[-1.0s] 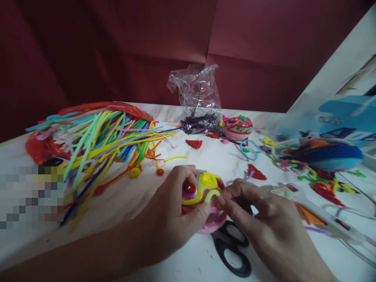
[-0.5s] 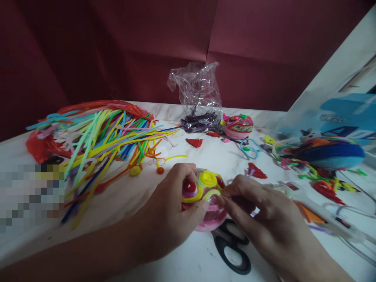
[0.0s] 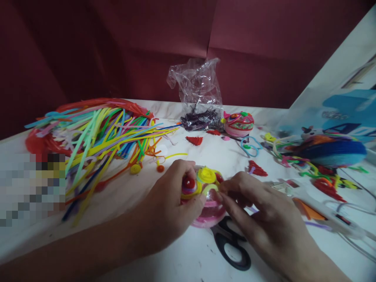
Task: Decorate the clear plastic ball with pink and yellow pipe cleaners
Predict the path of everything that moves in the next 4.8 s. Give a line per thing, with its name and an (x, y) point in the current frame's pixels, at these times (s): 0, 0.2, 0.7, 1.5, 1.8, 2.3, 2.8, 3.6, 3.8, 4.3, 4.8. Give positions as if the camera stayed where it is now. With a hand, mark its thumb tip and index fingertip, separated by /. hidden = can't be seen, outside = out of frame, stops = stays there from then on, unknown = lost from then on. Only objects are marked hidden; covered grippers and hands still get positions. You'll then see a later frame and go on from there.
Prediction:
short curved pale yellow pipe cleaner: (210, 187) (210, 189) (209, 190) (206, 187) (206, 188) (207, 187) (206, 186) (208, 197) (208, 196) (208, 189) (207, 186)
left hand: (197, 191)/(193, 187) (199, 194)/(193, 189) (199, 192)/(193, 186) (198, 191)/(193, 185) (199, 189)/(191, 184) (198, 189)/(191, 180) (197, 191)/(191, 183) (207, 212)/(191, 168) (207, 210)/(191, 168) (203, 200)/(202, 170) (201, 194)/(201, 169)
right hand: (223, 191)/(221, 200) (223, 194)/(213, 194) (226, 197)/(210, 194) (226, 196)/(206, 194) (225, 201)/(205, 191) (227, 204)/(210, 186) (226, 201)/(211, 191) unknown

